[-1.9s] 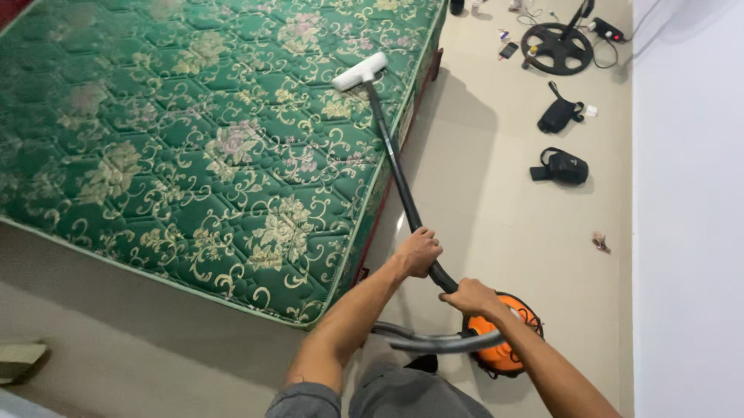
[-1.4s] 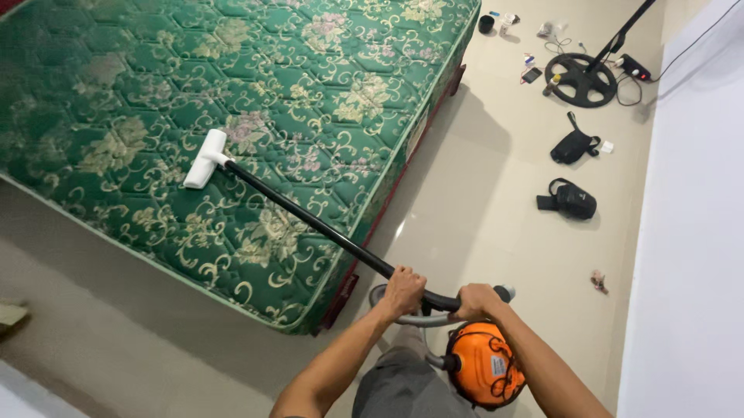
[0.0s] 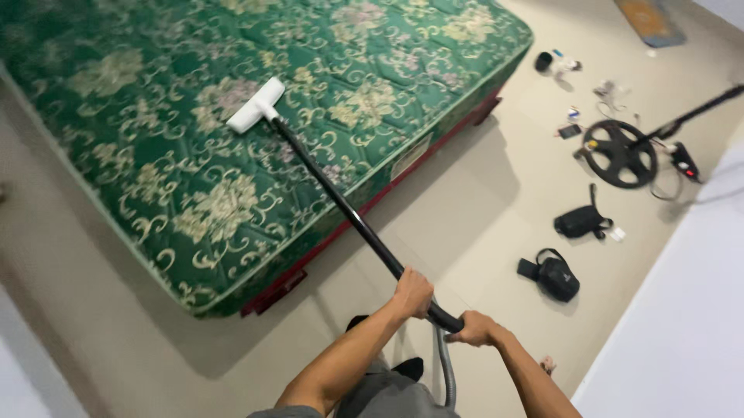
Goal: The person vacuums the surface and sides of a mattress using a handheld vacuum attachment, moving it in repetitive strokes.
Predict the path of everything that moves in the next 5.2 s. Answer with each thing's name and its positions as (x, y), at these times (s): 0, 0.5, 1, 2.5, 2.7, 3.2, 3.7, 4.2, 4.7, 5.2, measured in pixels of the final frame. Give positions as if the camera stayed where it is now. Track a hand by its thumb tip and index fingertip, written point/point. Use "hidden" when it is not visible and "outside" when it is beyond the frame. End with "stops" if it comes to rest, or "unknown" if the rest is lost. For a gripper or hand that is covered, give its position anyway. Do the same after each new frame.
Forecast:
black vacuum wand with white nozzle: (346, 209) (367, 201) (439, 168) (481, 161) (433, 188) (366, 240) (474, 234) (432, 274) (425, 321) (478, 278)
left hand: (418, 308)/(419, 299) (429, 274)/(430, 268) (444, 246)/(451, 239) (489, 227)/(492, 224) (460, 256)/(464, 251) (424, 313)/(427, 302) (476, 315)/(484, 311) (475, 357)/(480, 351) (474, 398)/(482, 384) (497, 370)/(503, 366)
right hand: (448, 340)/(467, 339) (458, 305)/(478, 302) (455, 285)/(473, 294) (500, 272)/(513, 281) (487, 298)/(501, 302) (457, 350)/(472, 344) (490, 364)/(506, 378) (513, 403)/(525, 402) outside outside

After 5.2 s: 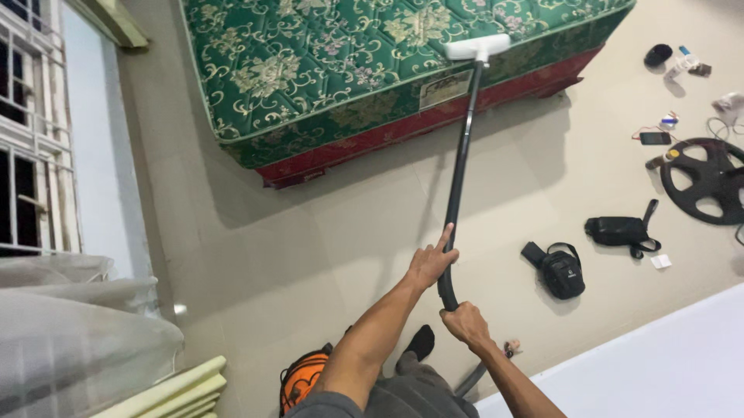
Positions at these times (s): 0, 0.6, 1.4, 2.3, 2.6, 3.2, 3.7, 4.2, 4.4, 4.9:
black vacuum wand with white nozzle: (459, 174) (316, 188) (269, 73) outside outside (280, 18) (277, 84) (192, 40) (155, 14) outside
left hand: (442, 263)/(448, 262) (339, 281)/(342, 272) (292, 165)/(303, 146) (262, 61)/(273, 48) (242, 33)/(246, 18) (265, 93)/(274, 79) (238, 165)/(250, 156) (176, 117)/(184, 107) (149, 93)/(154, 83) (143, 54)/(153, 41)
right hand: (444, 313)/(454, 325) (348, 328)/(366, 330) (298, 187)/(319, 196) (266, 92)/(283, 102) (233, 65)/(248, 74) (231, 127)/(241, 138) (192, 205)/(197, 218) (125, 154)/(134, 163) (104, 128)/(113, 136) (124, 96)/(134, 101)

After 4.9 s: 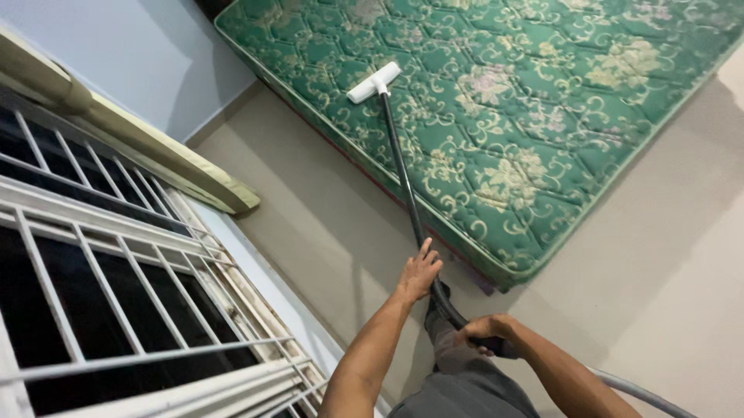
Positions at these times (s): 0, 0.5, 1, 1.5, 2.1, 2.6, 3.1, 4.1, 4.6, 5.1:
black vacuum wand with white nozzle: (410, 203) (357, 136) (311, 84) (295, 74) (408, 129) (468, 188) (351, 123) (479, 214) (493, 198) (403, 175)
left hand: (429, 284)/(437, 267) (375, 200)/(382, 177) (325, 140)/(333, 119) (310, 129)/(314, 106) (398, 196)/(414, 179) (432, 237)/(447, 236) (343, 181)/(355, 167) (442, 286)/(464, 274) (467, 256)/(485, 253) (416, 255)/(426, 227)
right hand: (454, 343)/(473, 344) (397, 229)/(418, 231) (341, 162)/(361, 168) (321, 161)/(340, 165) (377, 247)/(393, 260) (369, 293)/(377, 312) (325, 236)/(341, 246) (403, 350)/(417, 367) (432, 334)/(446, 350) (433, 316)/(455, 322)

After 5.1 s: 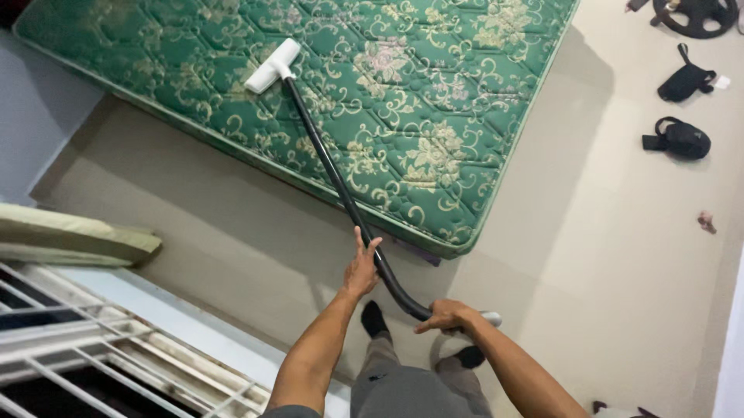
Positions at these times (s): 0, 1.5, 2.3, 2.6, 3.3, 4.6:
black vacuum wand with white nozzle: (342, 192) (522, 169) (585, 205) (606, 201) (528, 298) (641, 292)
left hand: (379, 270)/(382, 239) (541, 256)/(549, 248) (649, 292)/(656, 280) (628, 277)/(632, 270) (601, 352)/(603, 335) (686, 356)/(685, 349)
right hand: (418, 329)/(438, 325) (567, 298)/(583, 299) (706, 330)/(729, 325) (683, 331)/(693, 331) (676, 380)/(681, 365) outside

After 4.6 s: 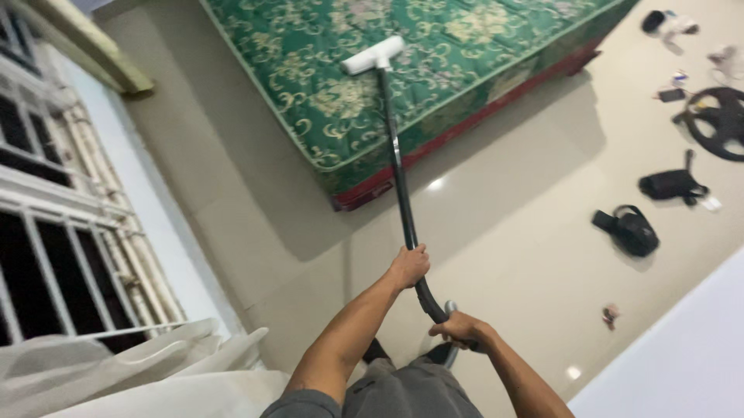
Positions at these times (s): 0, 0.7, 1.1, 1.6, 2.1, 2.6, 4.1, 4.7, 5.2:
black vacuum wand with white nozzle: (401, 188) (398, 175) (432, 201) (450, 161) (330, 190) (357, 216) (339, 161) (325, 130) (418, 174)
left hand: (413, 273)/(418, 270) (394, 255)/(401, 253) (419, 262)/(420, 263) (423, 255)/(421, 253) (345, 274)/(350, 271) (377, 298)/(382, 276) (374, 230)/(375, 211) (356, 205)/(363, 180) (447, 263)/(451, 239)
right hand: (433, 333)/(447, 337) (395, 306)/(415, 319) (395, 312)/(406, 332) (395, 309)/(410, 327) (351, 333)/(371, 339) (381, 359)/(402, 367) (397, 275)/(419, 274) (384, 242)/(405, 240) (476, 309)/(496, 309)

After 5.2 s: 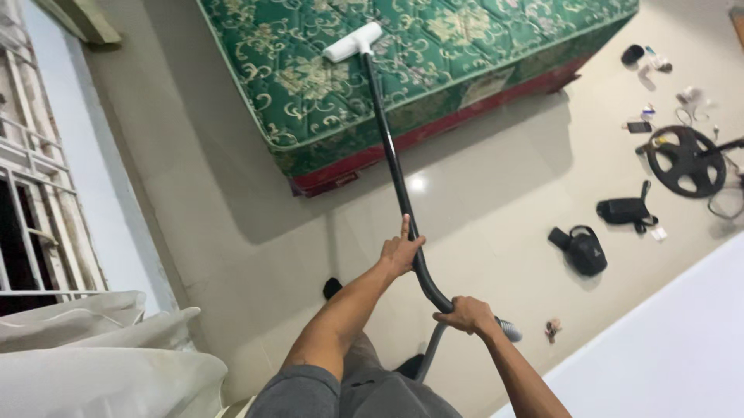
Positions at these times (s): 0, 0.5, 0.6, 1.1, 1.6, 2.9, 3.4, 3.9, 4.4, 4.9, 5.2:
black vacuum wand with white nozzle: (396, 174) (402, 193) (381, 190) (400, 146) (516, 132) (538, 131) (451, 141) (430, 142) (483, 139) (420, 182) (444, 195)
left hand: (413, 267)/(421, 243) (416, 265)/(420, 258) (406, 263)/(410, 255) (432, 221)/(438, 205) (504, 194)/(514, 186) (519, 192)/(525, 187) (472, 212)/(479, 206) (451, 214)/(460, 201) (484, 211)/(490, 201) (460, 263)/(467, 250) (479, 276)/(490, 260)
right hand: (434, 316)/(454, 319) (444, 339)/(466, 344) (441, 331)/(463, 334) (467, 267)/(481, 266) (517, 244)/(535, 255) (514, 238)/(528, 255) (507, 265)/(524, 269) (476, 260)/(492, 262) (492, 269)/(505, 275) (502, 311)/(520, 310) (520, 321)/(533, 316)

